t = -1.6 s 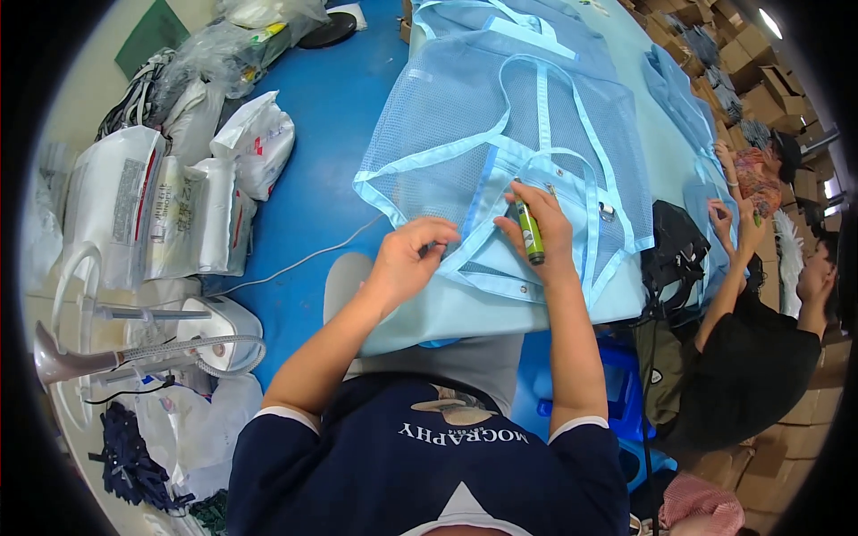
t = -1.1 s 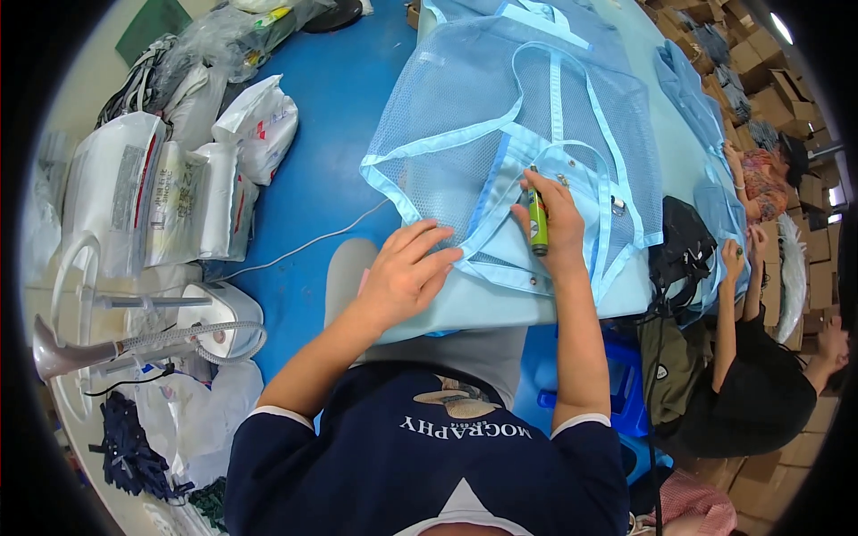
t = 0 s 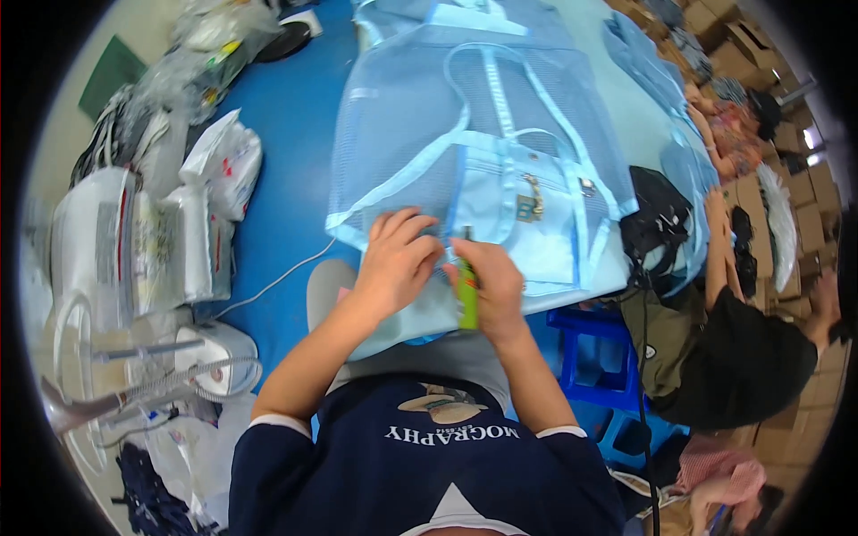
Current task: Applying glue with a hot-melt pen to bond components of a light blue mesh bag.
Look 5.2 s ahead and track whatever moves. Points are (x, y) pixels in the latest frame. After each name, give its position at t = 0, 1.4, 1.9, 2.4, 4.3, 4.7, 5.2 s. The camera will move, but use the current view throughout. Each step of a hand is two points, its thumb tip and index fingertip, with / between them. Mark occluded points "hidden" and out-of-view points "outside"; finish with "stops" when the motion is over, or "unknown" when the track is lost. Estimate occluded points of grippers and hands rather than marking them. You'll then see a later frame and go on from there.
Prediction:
green hot-melt pen: (466, 284) (504, 262) (508, 265) (510, 267) (501, 254) (502, 258) (507, 253)
left hand: (431, 258)/(439, 250) (442, 306)/(447, 274) stops
right hand: (456, 268)/(465, 242) (463, 263)/(466, 253) (466, 265)/(469, 255) (473, 270)/(485, 253) (464, 264)/(470, 250) (468, 268)/(474, 252) (468, 258)/(477, 244)

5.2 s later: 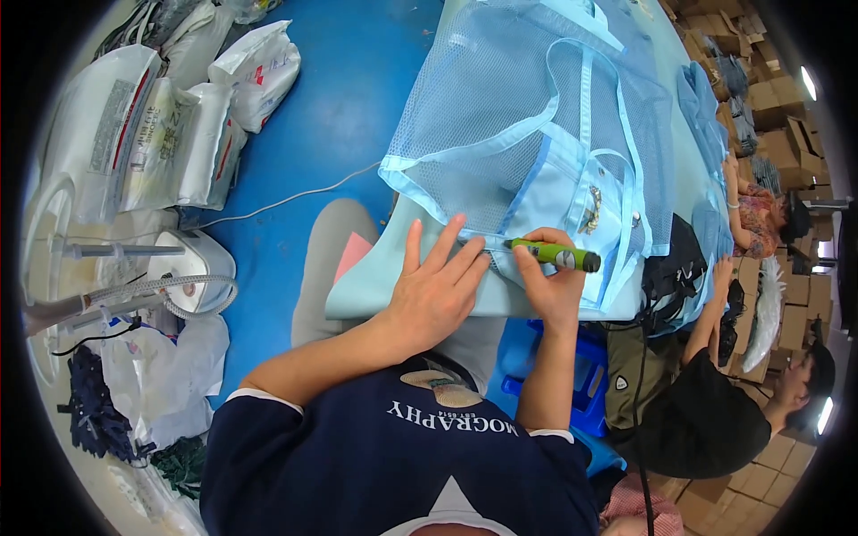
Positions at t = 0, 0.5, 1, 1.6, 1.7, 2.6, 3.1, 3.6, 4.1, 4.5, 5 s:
green hot-melt pen: (554, 255) (549, 245) (553, 247) (556, 247) (552, 248) (547, 244) (547, 236) (540, 224) (532, 214) (531, 215) (524, 221)
right hand: (514, 247)/(526, 236) (510, 237)/(524, 230) (516, 235)/(528, 237) (518, 229)/(527, 240) (517, 228)/(526, 239) (516, 224)/(523, 232) (511, 219)/(519, 228) (509, 214)/(515, 236) (505, 208)/(511, 231) (505, 209)/(512, 230) (489, 225)/(500, 237)

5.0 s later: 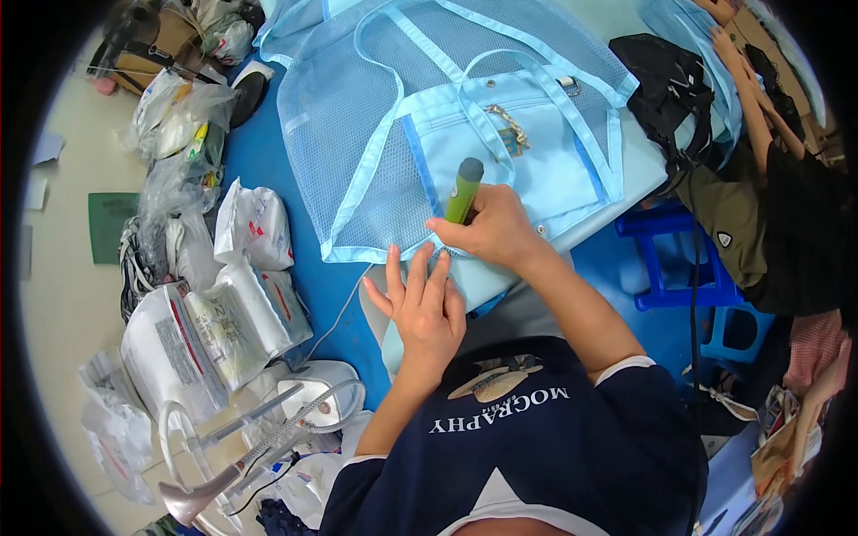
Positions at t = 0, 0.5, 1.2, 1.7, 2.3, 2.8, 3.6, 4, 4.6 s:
green hot-melt pen: (463, 196) (470, 198) (479, 194) (478, 203) (489, 198) (505, 205) (516, 251) (518, 236) (507, 220)
right hand: (434, 227)/(455, 226) (442, 223)/(463, 220) (447, 224)/(466, 219) (449, 231)/(464, 224) (458, 226)/(469, 213) (469, 231)/(477, 217) (482, 252)/(479, 237) (481, 242)/(486, 228) (467, 230)/(475, 215)

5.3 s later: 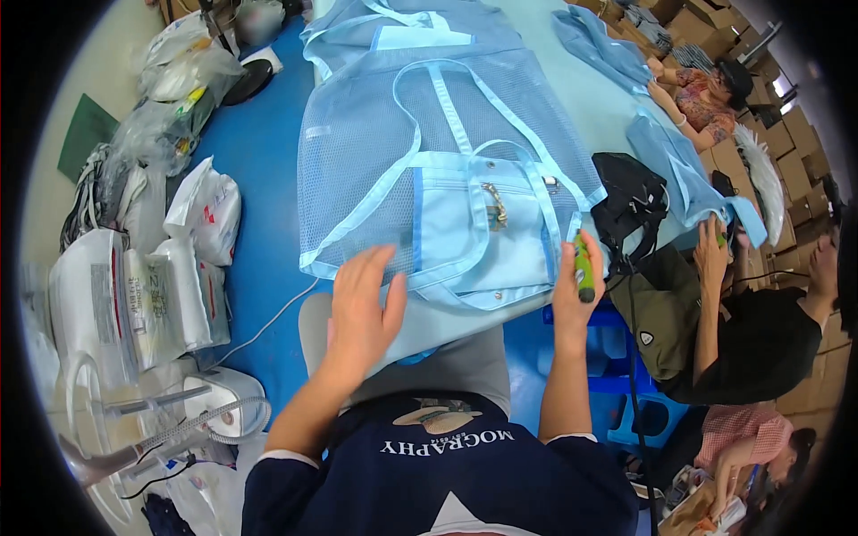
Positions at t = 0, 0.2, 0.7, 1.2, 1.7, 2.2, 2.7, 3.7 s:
green hot-melt pen: (583, 268) (595, 246) (591, 247) (590, 245) (592, 238) (618, 334) (602, 332) (600, 212)
light blue mesh bag: (446, 169) (448, 158) (449, 168) (451, 162) (452, 164) (459, 178) (476, 185) (461, 185)
left hand: (403, 282)/(397, 251) (425, 235)/(411, 204) (434, 276)/(448, 253) (314, 177)/(325, 167) (402, 114)/(419, 134) (412, 197)/(411, 168) (436, 384)/(456, 365) (420, 215)/(388, 159)
right hand: (566, 247)/(581, 232) (585, 232)/(599, 220) (577, 233)/(585, 221) (573, 229)/(580, 216) (581, 218)/(583, 203) (615, 333)/(599, 319) (590, 319)/(596, 304) (578, 205)/(604, 180)

